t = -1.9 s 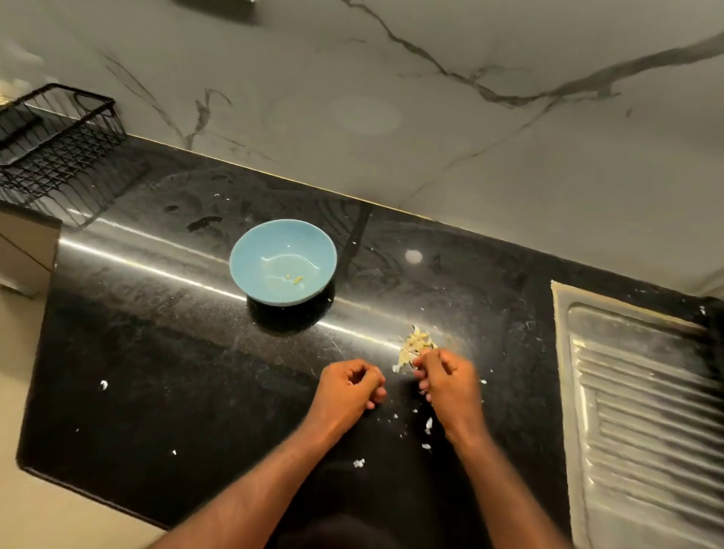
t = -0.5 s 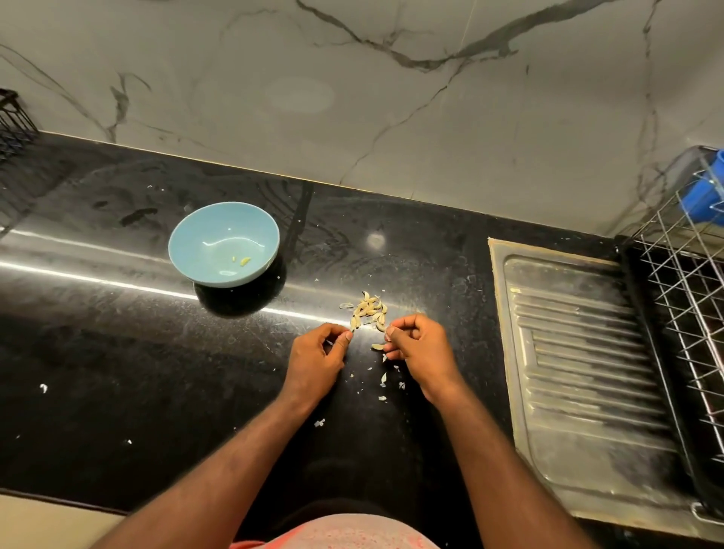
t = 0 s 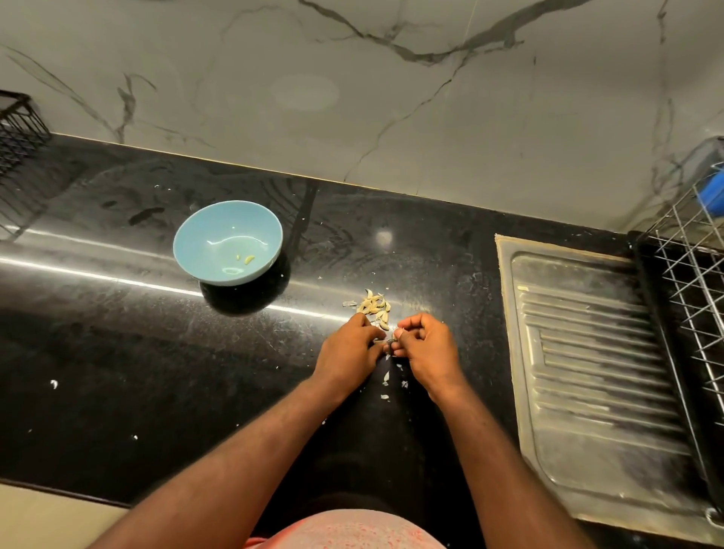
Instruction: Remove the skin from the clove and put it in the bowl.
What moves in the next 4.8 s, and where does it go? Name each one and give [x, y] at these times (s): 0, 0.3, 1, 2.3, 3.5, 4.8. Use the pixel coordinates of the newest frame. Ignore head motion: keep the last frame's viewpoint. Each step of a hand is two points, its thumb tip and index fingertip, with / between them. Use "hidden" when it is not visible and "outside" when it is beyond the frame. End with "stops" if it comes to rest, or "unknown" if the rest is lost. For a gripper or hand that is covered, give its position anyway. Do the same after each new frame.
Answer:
small pale garlic clove: [391, 336] [398, 339] [394, 333] [408, 309] [418, 302] [408, 307]
left hand: [387, 342]/[386, 333] [374, 328]/[371, 324] [393, 341]/[398, 335] [403, 311]/[405, 309] [391, 303]/[403, 304] [402, 313]/[400, 315]
right hand: [398, 333]/[397, 329] [402, 336]/[403, 337] [398, 335]/[397, 330] [407, 315]/[409, 300] [424, 305]/[424, 292] [414, 316]/[416, 312]

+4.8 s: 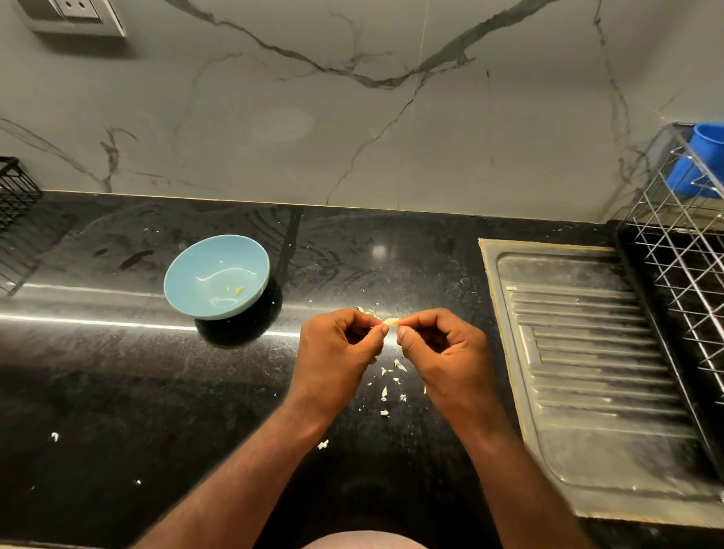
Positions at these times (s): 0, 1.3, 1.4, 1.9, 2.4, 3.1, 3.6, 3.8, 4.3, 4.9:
left hand: [387, 327]/[385, 330] [393, 333]/[388, 336] [396, 332]/[391, 333] [386, 328]/[388, 330] [401, 349]/[383, 357] [386, 327]/[391, 322] [386, 323]/[389, 315] [392, 330]/[397, 322] [388, 328]/[395, 329] [388, 330]/[389, 332]
right hand: [398, 329]/[399, 326] [402, 333]/[389, 323] [402, 331]/[388, 318] [402, 324]/[391, 312] [406, 331]/[404, 318] [400, 337]/[400, 330] [410, 335]/[412, 320] [395, 333]/[393, 320] [399, 331]/[399, 317] [393, 335]/[389, 320]

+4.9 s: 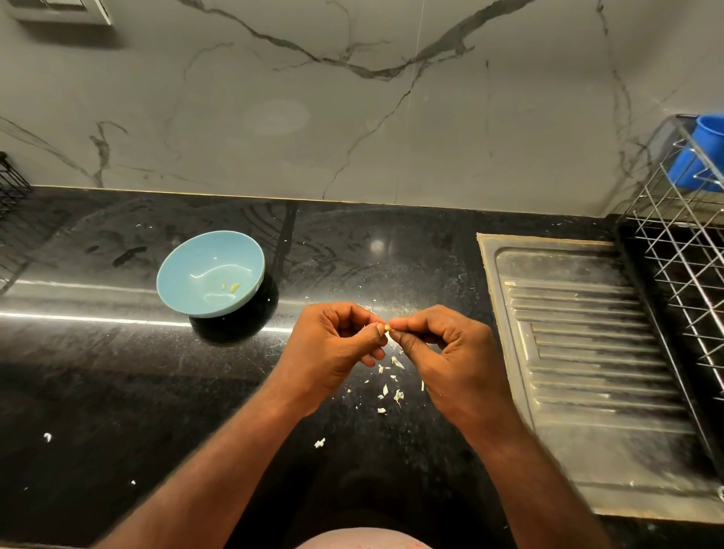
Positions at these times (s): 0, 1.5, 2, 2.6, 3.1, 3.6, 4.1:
small pale garlic clove: [387, 328] [401, 321] [396, 327] [388, 328] [395, 325] [403, 323] [398, 317]
left hand: [384, 329]/[386, 331] [400, 327]/[395, 320] [393, 331]/[396, 331] [387, 332]/[389, 332] [376, 327]/[379, 333] [396, 322]/[400, 324] [396, 311]/[407, 323]
right hand: [389, 333]/[385, 319] [408, 323]/[399, 316] [396, 334]/[394, 323] [394, 336]/[388, 322] [393, 330]/[394, 311] [403, 331]/[400, 318] [406, 319]/[400, 310]

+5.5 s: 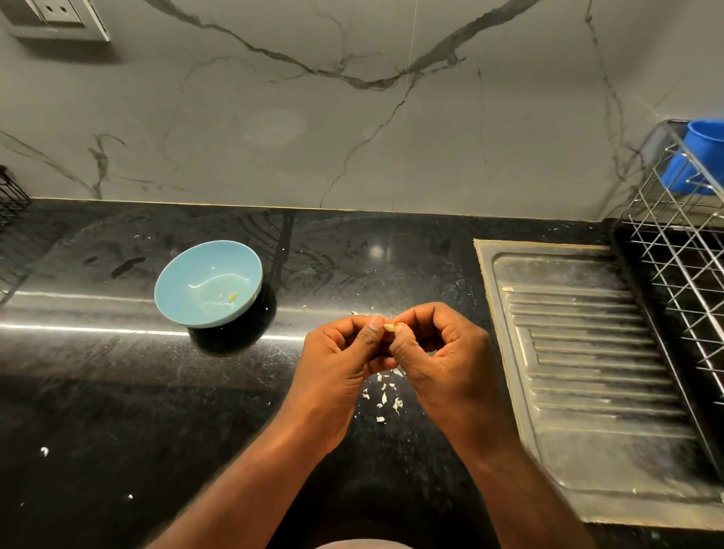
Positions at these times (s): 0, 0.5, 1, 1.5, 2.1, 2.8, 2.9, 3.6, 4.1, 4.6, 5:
small pale garlic clove: [390, 327] [389, 326] [391, 335] [388, 337] [407, 324] [402, 330] [400, 331] [399, 343] [398, 339] stops
left hand: [385, 322]/[398, 328] [378, 328]/[392, 326] [384, 330]/[389, 331] [383, 335]/[387, 338] [377, 336]/[378, 340] [394, 339]/[397, 340] [398, 341]/[398, 340] [402, 348]/[404, 342] [400, 344]/[402, 337] [411, 341]/[408, 337] [400, 342]/[403, 331]
right hand: [388, 325]/[392, 325] [443, 310]/[423, 328] [386, 339]/[384, 325] [387, 348]/[382, 334] [411, 327]/[400, 321] [412, 336]/[406, 329] [406, 337]/[404, 333] [405, 339]/[400, 340] [405, 334]/[402, 338] stops

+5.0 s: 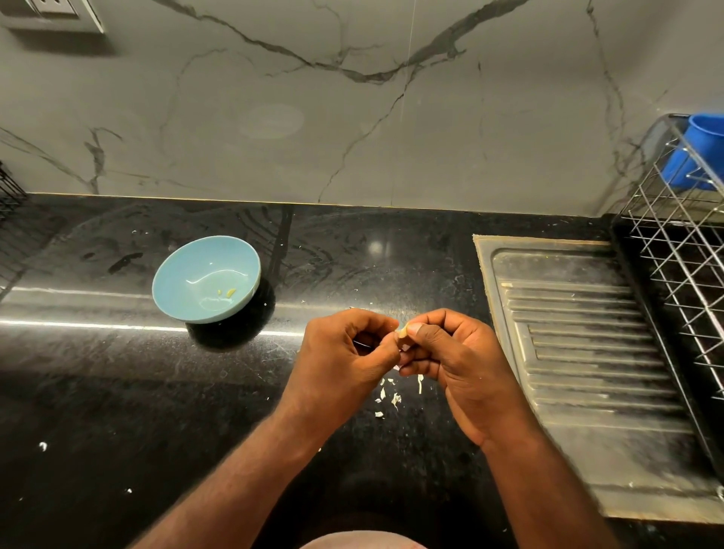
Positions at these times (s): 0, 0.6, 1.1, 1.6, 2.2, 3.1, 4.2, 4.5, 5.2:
small pale garlic clove: [402, 332] [404, 332] [400, 329] [397, 327] [407, 319] [403, 318] [400, 331] [375, 330] [354, 343]
left hand: [398, 337]/[401, 326] [388, 339]/[388, 337] [400, 329]/[405, 327] [393, 325]/[399, 332] [400, 327]/[407, 326] [397, 329]/[398, 323] [392, 328]/[394, 323] [381, 327]/[370, 319] [359, 346]/[354, 347]
right hand: [408, 327]/[403, 332] [414, 330]/[405, 334] [403, 331]/[394, 326] [390, 343]/[396, 322] [412, 317]/[415, 307] [414, 318]/[408, 321] [410, 325]/[400, 338] [406, 330]/[417, 339] [370, 334]/[368, 328]

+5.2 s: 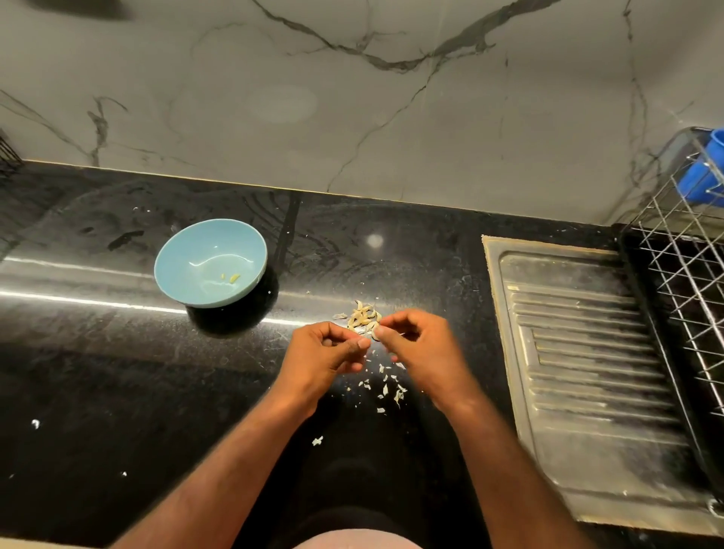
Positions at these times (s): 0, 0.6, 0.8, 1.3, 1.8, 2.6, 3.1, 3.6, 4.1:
small pale garlic clove: [362, 338] [242, 293] [244, 273] [199, 279] stops
small garlic clove with papery skin: hidden hidden hidden [355, 342] [353, 340] [355, 363] [375, 352] [408, 330] [431, 313]
left hand: [368, 342]/[362, 342] [227, 282]/[242, 286] [220, 290]/[228, 284] [332, 330]/[330, 331] [335, 346]/[339, 345] [359, 364]/[363, 367] [370, 353]/[374, 352] [401, 330]/[404, 328] [421, 310]/[426, 314]
right hand: [380, 330]/[378, 324] [251, 279]/[251, 279] [249, 270]/[240, 261] [406, 332]/[391, 314] [358, 338]/[360, 341] [364, 363]/[357, 359] [379, 352]/[377, 355] [407, 326]/[409, 334] [425, 315]/[426, 325]

